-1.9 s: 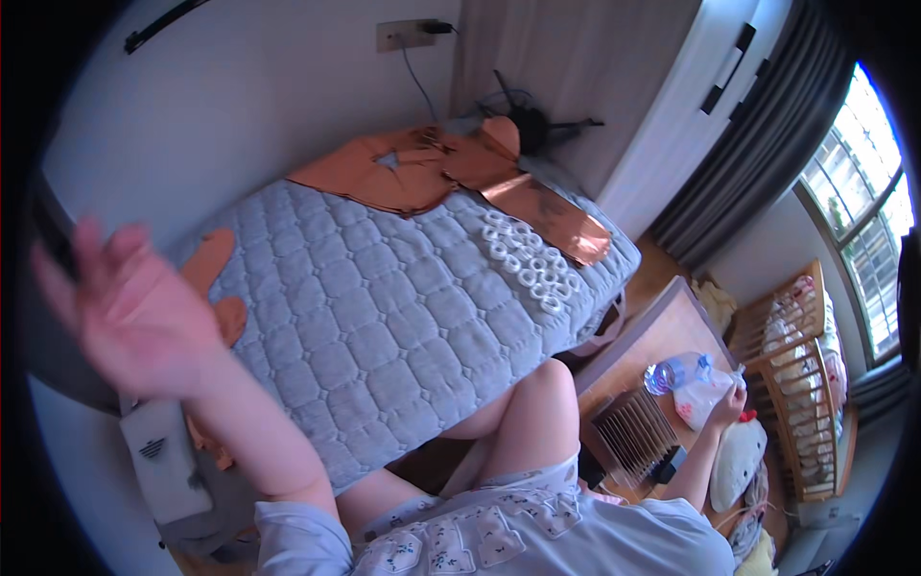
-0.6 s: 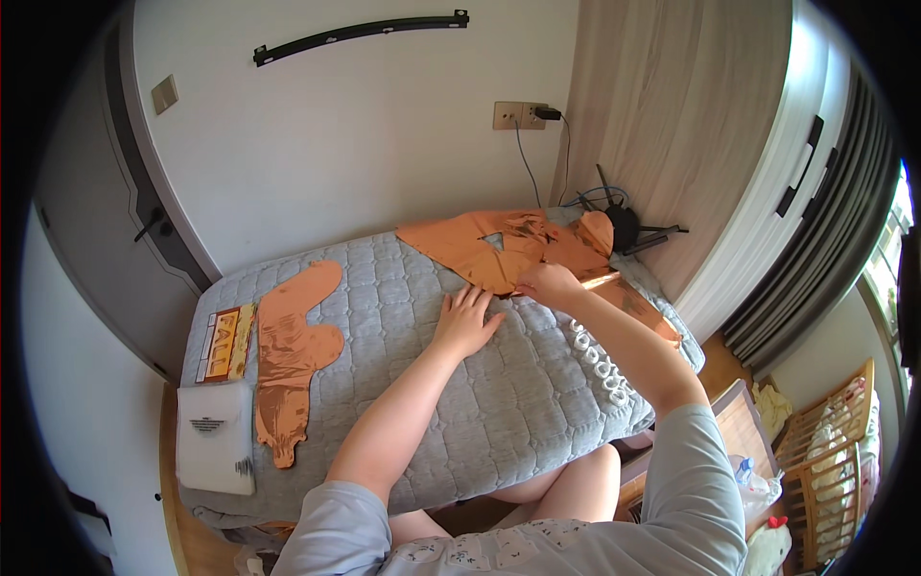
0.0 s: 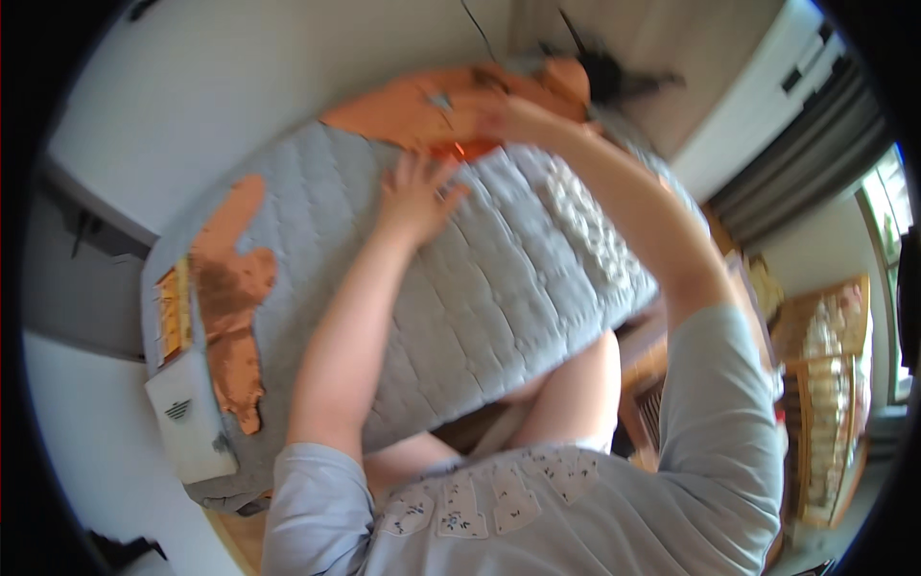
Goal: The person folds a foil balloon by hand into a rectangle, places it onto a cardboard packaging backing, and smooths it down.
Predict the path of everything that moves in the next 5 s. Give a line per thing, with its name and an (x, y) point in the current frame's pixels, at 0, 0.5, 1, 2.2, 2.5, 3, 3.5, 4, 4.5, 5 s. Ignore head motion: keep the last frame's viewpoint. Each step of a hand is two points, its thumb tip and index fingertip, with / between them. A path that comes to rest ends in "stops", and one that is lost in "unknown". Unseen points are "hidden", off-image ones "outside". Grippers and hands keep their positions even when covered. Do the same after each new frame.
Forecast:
copper foil letter A balloon: (429, 115) (422, 117) (417, 119) (417, 119) (396, 122) (422, 111) (420, 111) (426, 84) outside (843, 459)
left hand: (463, 192)/(447, 156) (417, 176)/(427, 150) (428, 168)/(427, 141) (415, 171)/(423, 147) (437, 183)/(430, 154) (462, 190)/(444, 160) (466, 188)/(448, 159) (466, 188)/(450, 158) (468, 186)/(453, 157) (470, 176)/(455, 139)
right hand: (466, 128)/(463, 122) (573, 261)/(564, 242) (605, 441)/(606, 435) unknown

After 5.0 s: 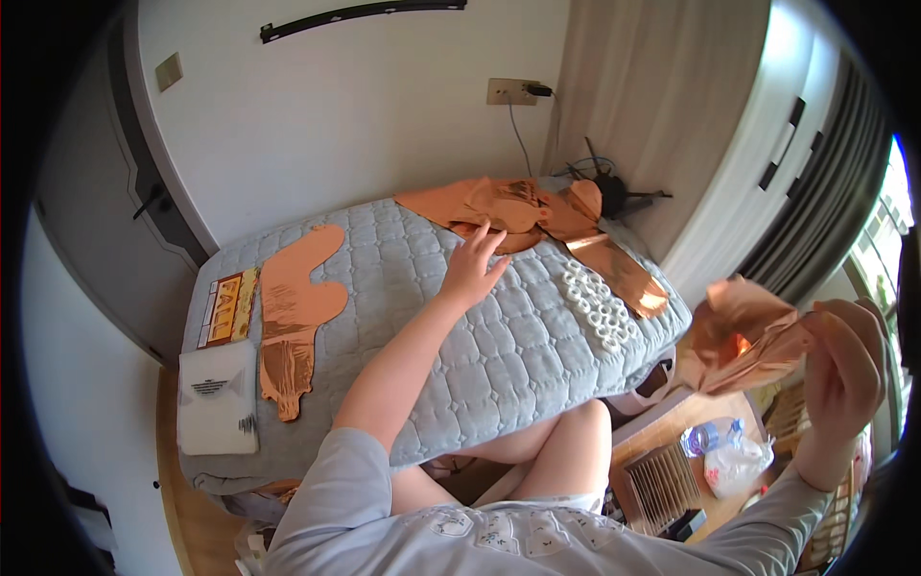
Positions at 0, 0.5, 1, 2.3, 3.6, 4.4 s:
copper foil letter A balloon: (741, 338) (627, 444) (471, 351) (395, 319) stops
copper foil letter L balloon: hidden hidden hidden hidden (330, 185) (438, 331)
left hand: (516, 265)/(508, 237) (563, 467)/(536, 361) (409, 326)/(410, 310) (320, 417)/(271, 394) (309, 407)/(297, 398) (346, 424)/(337, 411)
right hand: (818, 329)/(821, 314) (544, 382)/(534, 325) (468, 304)/(461, 273) (333, 404)/(324, 390) (383, 175)/(385, 169) (477, 432)/(467, 414)

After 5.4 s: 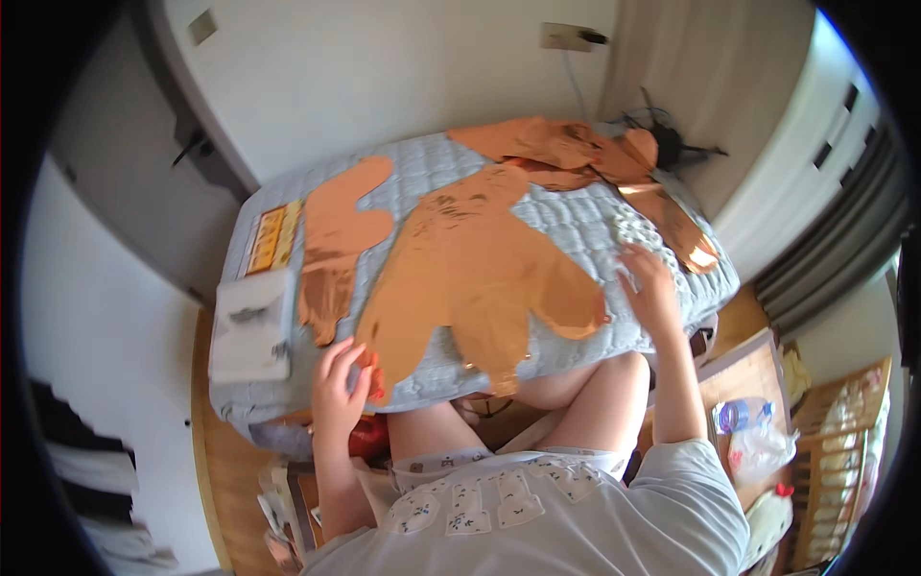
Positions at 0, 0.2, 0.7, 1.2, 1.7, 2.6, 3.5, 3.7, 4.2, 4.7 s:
copper foil letter L balloon: (668, 220) (668, 220) (671, 217) (669, 210) (667, 208) (701, 192) (529, 312) (515, 316) (484, 319) (508, 302)
left hand: (363, 370)/(358, 348) (380, 355)/(379, 330) (620, 281)/(633, 268) (680, 273)/(679, 261) (680, 243)/(674, 242) (624, 142)/(654, 168) (452, 282)/(435, 262) (445, 294)/(413, 258) (420, 257)/(422, 250) (422, 269)/(428, 257)
right hand: (620, 276)/(619, 259) (705, 273)/(704, 258) (700, 261)/(697, 255) (702, 247)/(700, 247) (701, 244)/(701, 242) (774, 259)/(776, 241) (595, 428)/(587, 417) (582, 428)/(572, 415) (540, 442)/(535, 425) (519, 198)/(522, 201)

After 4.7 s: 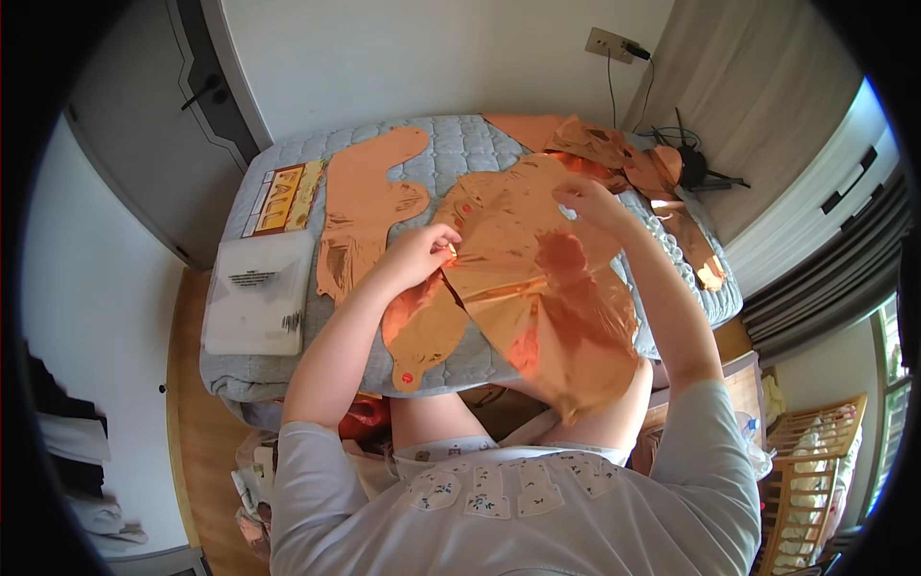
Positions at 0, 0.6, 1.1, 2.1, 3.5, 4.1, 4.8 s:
copper foil letter L balloon: (580, 275) (580, 275) (580, 275) (580, 275) (515, 276) stops
copper foil letter L balloon: (532, 295) (504, 297) (492, 270) (624, 352) (663, 417) (658, 429) (651, 381)
left hand: (450, 252)/(456, 241) (445, 243)/(448, 221) (441, 224)/(437, 216) (498, 350)/(499, 343) (497, 350)/(498, 325) (492, 322)/(483, 264) (542, 425)/(556, 362)
right hand: (556, 194)/(555, 197) (546, 199)/(543, 188) (589, 176)/(583, 173) (748, 327)/(755, 326) (748, 414)/(755, 411) (749, 421)/(754, 423) (782, 341)/(785, 332)

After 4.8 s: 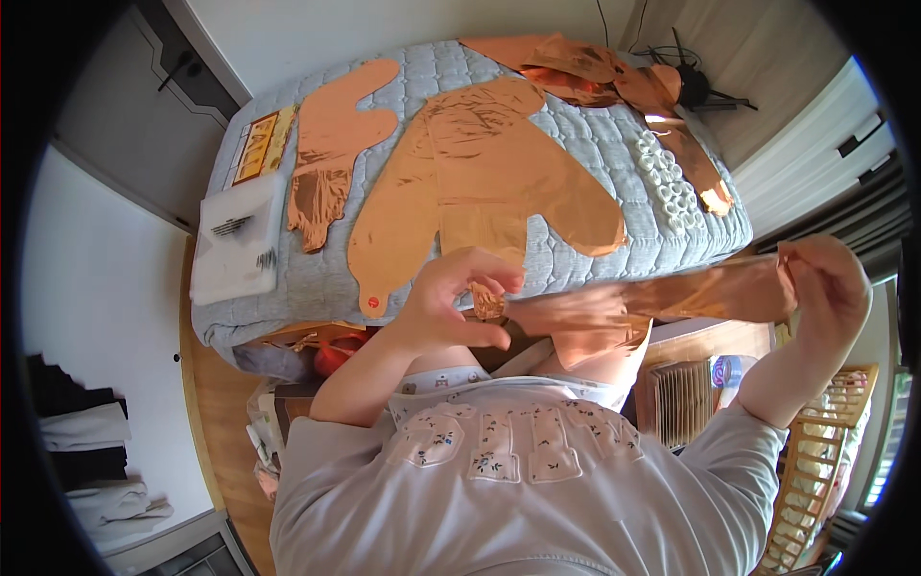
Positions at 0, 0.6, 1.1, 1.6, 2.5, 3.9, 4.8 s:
copper foil letter L balloon: (633, 305) (658, 299) (657, 303) (637, 364) (476, 152) (465, 143) (480, 176)
left hand: (504, 351)/(521, 280) (515, 297)/(515, 285) (524, 294)/(527, 281) (472, 343)/(469, 339) (435, 99)/(433, 103) (440, 87)/(435, 90) (403, 206)/(403, 178)
right hand: (793, 272)/(797, 259) (807, 273)/(810, 258) (809, 282)/(811, 267) (779, 339)/(788, 341) (561, 80)/(563, 79) (547, 84)/(557, 75) (549, 193)/(540, 180)

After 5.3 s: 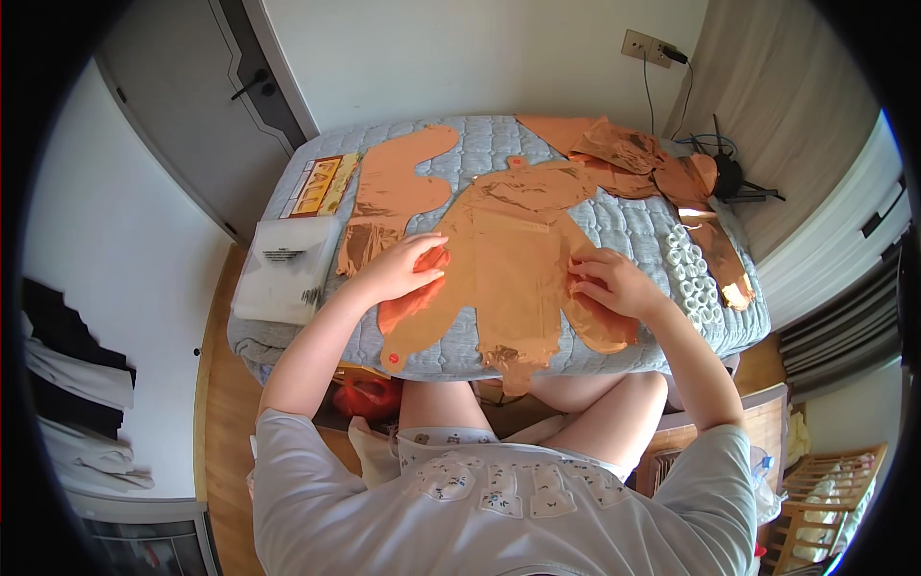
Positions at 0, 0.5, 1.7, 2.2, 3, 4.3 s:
left hand: (440, 274)/(446, 241) (498, 248)/(498, 212) unknown
right hand: (583, 287)/(577, 272) (583, 280)/(578, 263) (587, 281)/(577, 265) (586, 284)/(575, 267) (585, 191)/(597, 187) (563, 211)/(558, 205)

